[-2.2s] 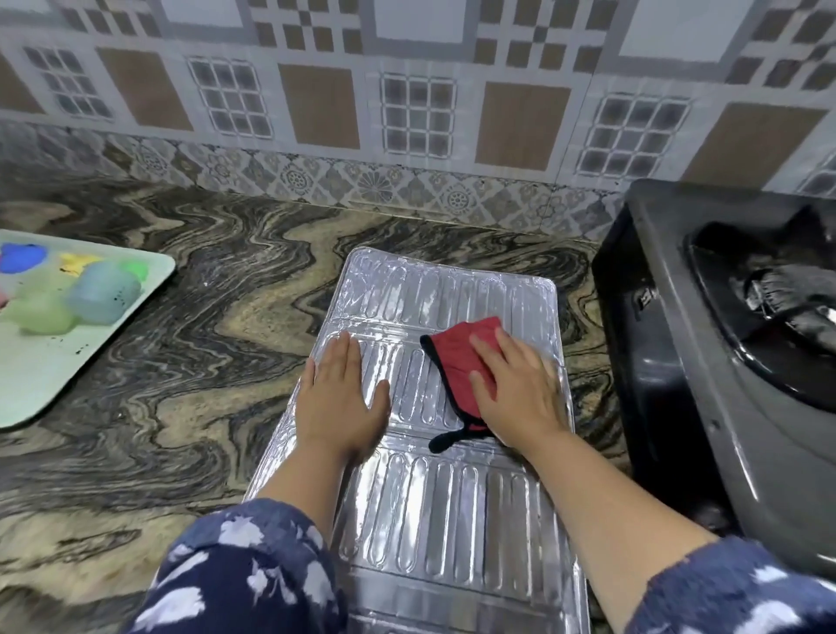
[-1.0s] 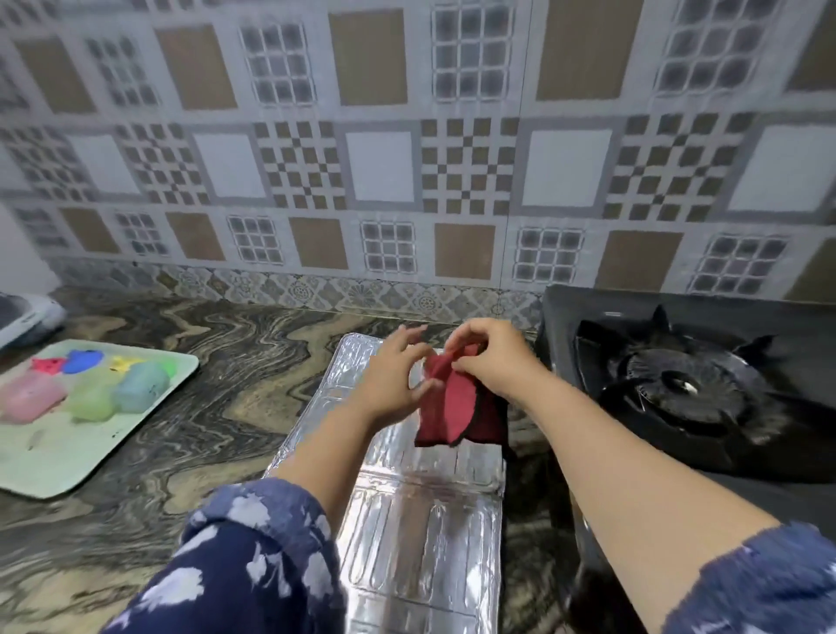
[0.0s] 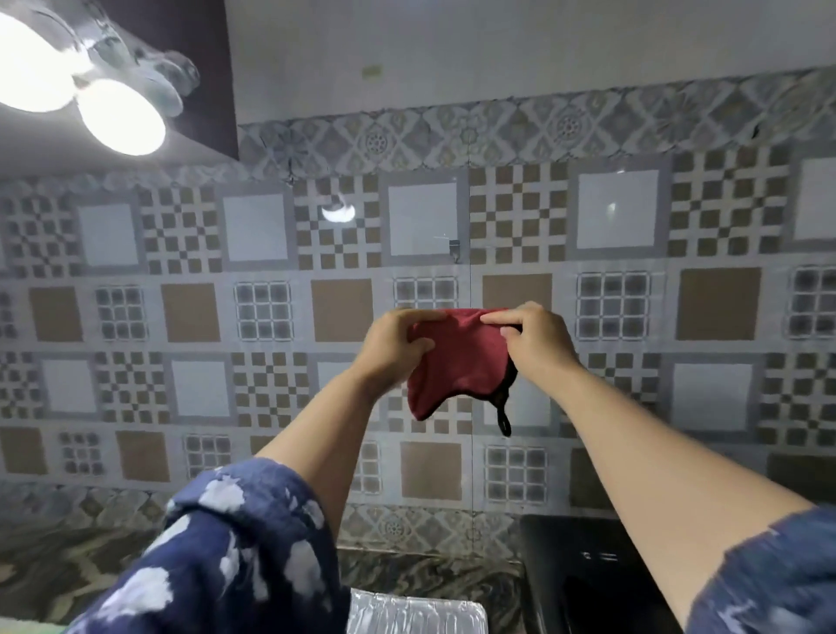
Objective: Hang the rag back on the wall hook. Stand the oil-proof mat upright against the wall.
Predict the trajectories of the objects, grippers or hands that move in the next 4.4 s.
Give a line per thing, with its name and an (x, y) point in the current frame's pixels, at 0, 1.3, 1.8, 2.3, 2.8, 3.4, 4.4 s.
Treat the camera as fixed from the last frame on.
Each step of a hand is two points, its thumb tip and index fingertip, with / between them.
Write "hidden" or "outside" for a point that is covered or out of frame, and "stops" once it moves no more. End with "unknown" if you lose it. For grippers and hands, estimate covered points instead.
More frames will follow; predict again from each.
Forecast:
red rag with black trim: (460, 358) (454, 300) stops
aluminum foil oil-proof mat: (415, 617) (415, 617) (415, 617) (415, 617) outside outside outside
left hand: (424, 343)/(444, 313) (425, 354)/(430, 334) (378, 612)/(389, 611) outside outside outside outside/(44, 542)
right hand: (508, 324)/(480, 317) (493, 357)/(479, 330) outside/(426, 629) outside outside outside (178, 531)/(149, 532)

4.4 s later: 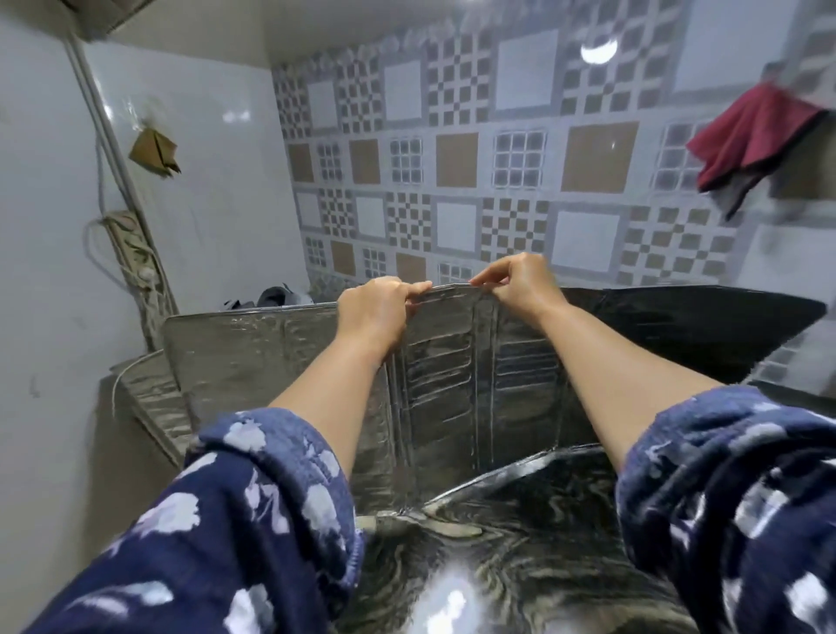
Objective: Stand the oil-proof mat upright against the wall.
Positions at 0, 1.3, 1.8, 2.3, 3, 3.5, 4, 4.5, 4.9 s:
aluminum foil oil-proof mat: (444, 392) (504, 359) (582, 306) (724, 326) (751, 342) outside outside outside (827, 351)
left hand: (408, 291)/(427, 272) (455, 267)/(470, 264) (523, 221)/(531, 221) (668, 239)/(681, 236) (668, 257)/(680, 248) (772, 252)/(786, 239) (797, 271)/(809, 261) (734, 272)/(724, 264) (694, 276)/(676, 274)
right hand: (486, 289)/(471, 285) (577, 272)/(566, 270) (660, 213)/(641, 208) (830, 240)/(818, 235) outside outside outside outside/(822, 253) (826, 272)/(795, 263)

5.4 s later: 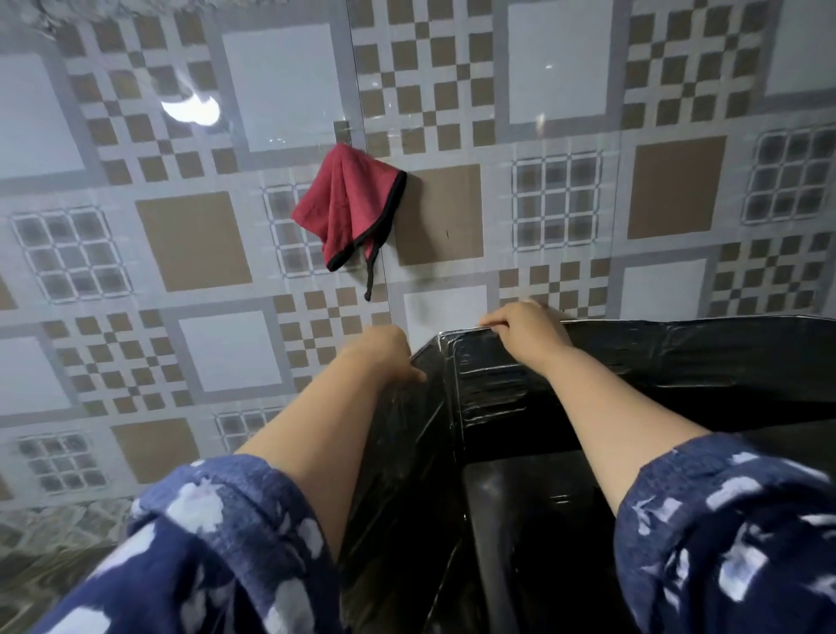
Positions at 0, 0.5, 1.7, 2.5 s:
aluminum foil oil-proof mat: (529, 399) (529, 406) (640, 373) (714, 415)
left hand: (425, 376)/(399, 378) (418, 366)/(427, 344) (455, 366)/(456, 349) (413, 484)/(427, 458)
right hand: (495, 321)/(477, 321) (492, 323)/(478, 327) (484, 328)/(465, 330) (479, 411)/(471, 399)

